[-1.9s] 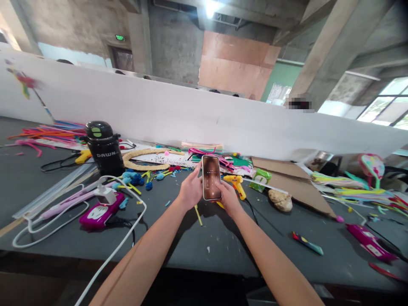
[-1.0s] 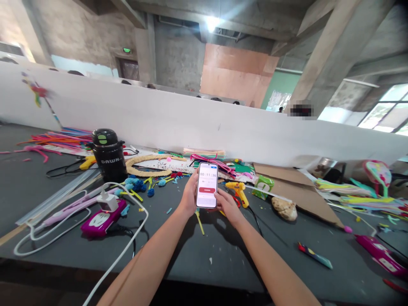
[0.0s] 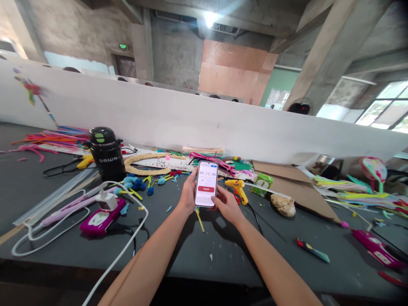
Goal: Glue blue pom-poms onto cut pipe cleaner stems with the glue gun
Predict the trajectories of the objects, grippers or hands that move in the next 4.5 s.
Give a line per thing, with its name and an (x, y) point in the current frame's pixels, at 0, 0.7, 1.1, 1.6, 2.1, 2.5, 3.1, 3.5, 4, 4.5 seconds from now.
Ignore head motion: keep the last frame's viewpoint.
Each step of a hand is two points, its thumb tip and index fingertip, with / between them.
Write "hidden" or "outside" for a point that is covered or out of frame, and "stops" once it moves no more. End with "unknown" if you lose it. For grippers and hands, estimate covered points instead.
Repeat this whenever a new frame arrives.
smartphone: (206, 184) (206, 185) (206, 185) (206, 185) (187, 188) (148, 196) (153, 206) (154, 207) (155, 208) (148, 208)
blue pom-pom on a yellow-green stem: (200, 218) (200, 218) (200, 218) (200, 218) (200, 218) (200, 218) (200, 218) (200, 218) (200, 218) (210, 191)
left hand: (198, 171)/(203, 168) (198, 172)/(202, 168) (198, 172)/(203, 168) (199, 173)/(203, 168) (185, 173)/(193, 179) (155, 179)/(157, 183) (158, 189)/(156, 187) unknown
right hand: (212, 197)/(208, 185) (212, 197)/(208, 185) (211, 197)/(208, 186) (212, 197)/(207, 186) (210, 196)/(207, 189) (206, 204)/(203, 197) (205, 206)/(202, 201) (204, 207)/(202, 203) (201, 212)/(209, 215) (211, 200)/(212, 204)

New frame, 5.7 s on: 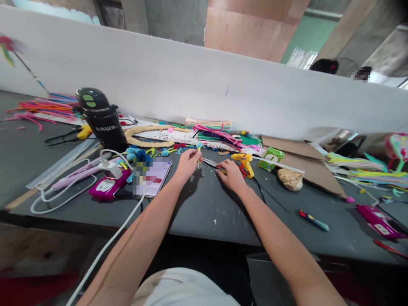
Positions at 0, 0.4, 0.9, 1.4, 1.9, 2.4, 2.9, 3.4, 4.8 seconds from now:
blue pom-pom on a yellow-green stem: (199, 151) (202, 152) (174, 140) (203, 157) (184, 155) (187, 157) (181, 159) stops
left hand: (203, 152)/(201, 157) (204, 154)/(203, 158) (177, 139)/(178, 142) (202, 159)/(201, 164) (183, 158)/(184, 161) (187, 155)/(188, 155) (211, 162)/(210, 170) (218, 166)/(217, 173) (217, 172)/(215, 182)
right hand: (217, 171)/(216, 168) (213, 171)/(214, 172) (214, 168)/(210, 166) (228, 183)/(225, 180) (217, 171)/(217, 171) (209, 159)/(210, 160) (216, 137)/(219, 136) (217, 135)/(218, 138) (218, 155)/(213, 159)

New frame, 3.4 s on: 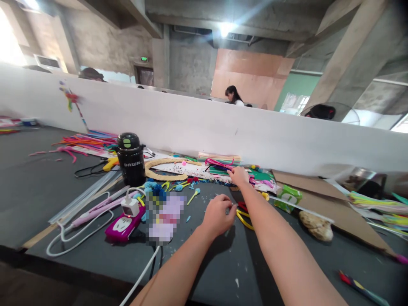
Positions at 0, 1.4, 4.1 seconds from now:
left hand: (236, 206)/(234, 214) (235, 213)/(233, 225) (129, 144)/(124, 143)
right hand: (230, 171)/(231, 173) (233, 193)/(228, 197) unknown

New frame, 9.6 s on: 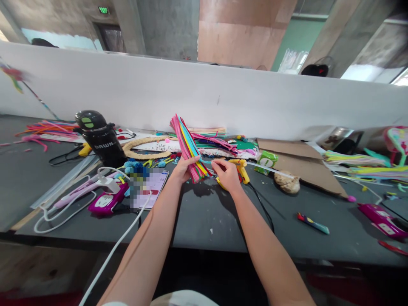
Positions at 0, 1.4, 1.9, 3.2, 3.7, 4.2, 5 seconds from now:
bundle of multicolored pipe cleaners: (189, 150) (189, 152) (185, 150) (163, 137) (160, 136) (157, 134) (163, 143)
bunch of light blue pipe cleaners: hidden hidden hidden (240, 216) (199, 202) stops
left hand: (200, 158)/(199, 152) (198, 162)/(194, 154) (196, 153)/(193, 151) (178, 133)/(176, 139) unknown
right hand: (213, 164)/(210, 165) (213, 165)/(211, 164) (207, 171)/(202, 169) (285, 235)/(281, 238) (241, 208)/(238, 194) (205, 174)/(204, 177) (197, 172)/(197, 179)

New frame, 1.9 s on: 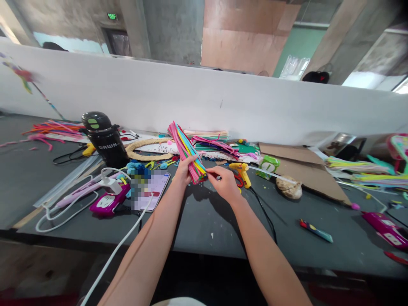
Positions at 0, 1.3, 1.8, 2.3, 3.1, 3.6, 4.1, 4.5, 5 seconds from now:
bundle of multicolored pipe cleaners: (187, 153) (167, 139) (164, 138) (161, 137) (166, 145) (167, 147) (171, 148) stops
bunch of light blue pipe cleaners: hidden (243, 221) (203, 206) stops
left hand: (198, 156)/(195, 154) (182, 135)/(179, 141) unknown
right hand: (209, 174)/(205, 172) (288, 242)/(283, 245) (243, 213)/(240, 198) (207, 177)/(206, 180) (199, 175)/(199, 182) (197, 177)/(197, 183) (197, 176)/(197, 183) (203, 171)/(203, 176) (200, 175)/(200, 179)

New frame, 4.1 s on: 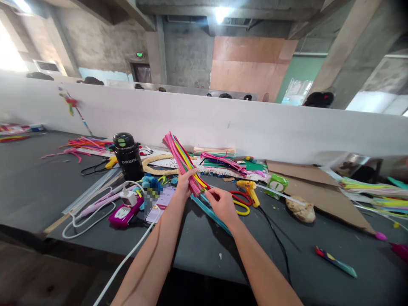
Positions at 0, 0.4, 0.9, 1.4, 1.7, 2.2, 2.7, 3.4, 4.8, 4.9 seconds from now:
bundle of multicolored pipe cleaners: (184, 165) (185, 166) (185, 165) (177, 163) (178, 161) (177, 162) (179, 161) (183, 162) (192, 167) (192, 166)
single light blue pipe cleaner: hidden (193, 168) (193, 169) (205, 184) (217, 197) (231, 212) (232, 219) (231, 220) hidden hidden
left hand: (199, 170)/(193, 166) (193, 172)/(194, 168) (192, 172)/(193, 168) (187, 169)/(186, 167) (187, 169)/(188, 166) (188, 169)/(187, 166) (188, 170)/(190, 165) (190, 170)/(194, 164) (203, 171)/(200, 166) (203, 172)/(199, 165)
right hand: (207, 192)/(206, 199) (212, 187)/(212, 192) (210, 191)/(209, 195) (232, 204)/(235, 210) (252, 224)/(255, 232) (263, 239)/(268, 250) (267, 243)/(271, 253) (261, 242)/(264, 250) (210, 184)/(214, 183) (213, 183)/(218, 180)

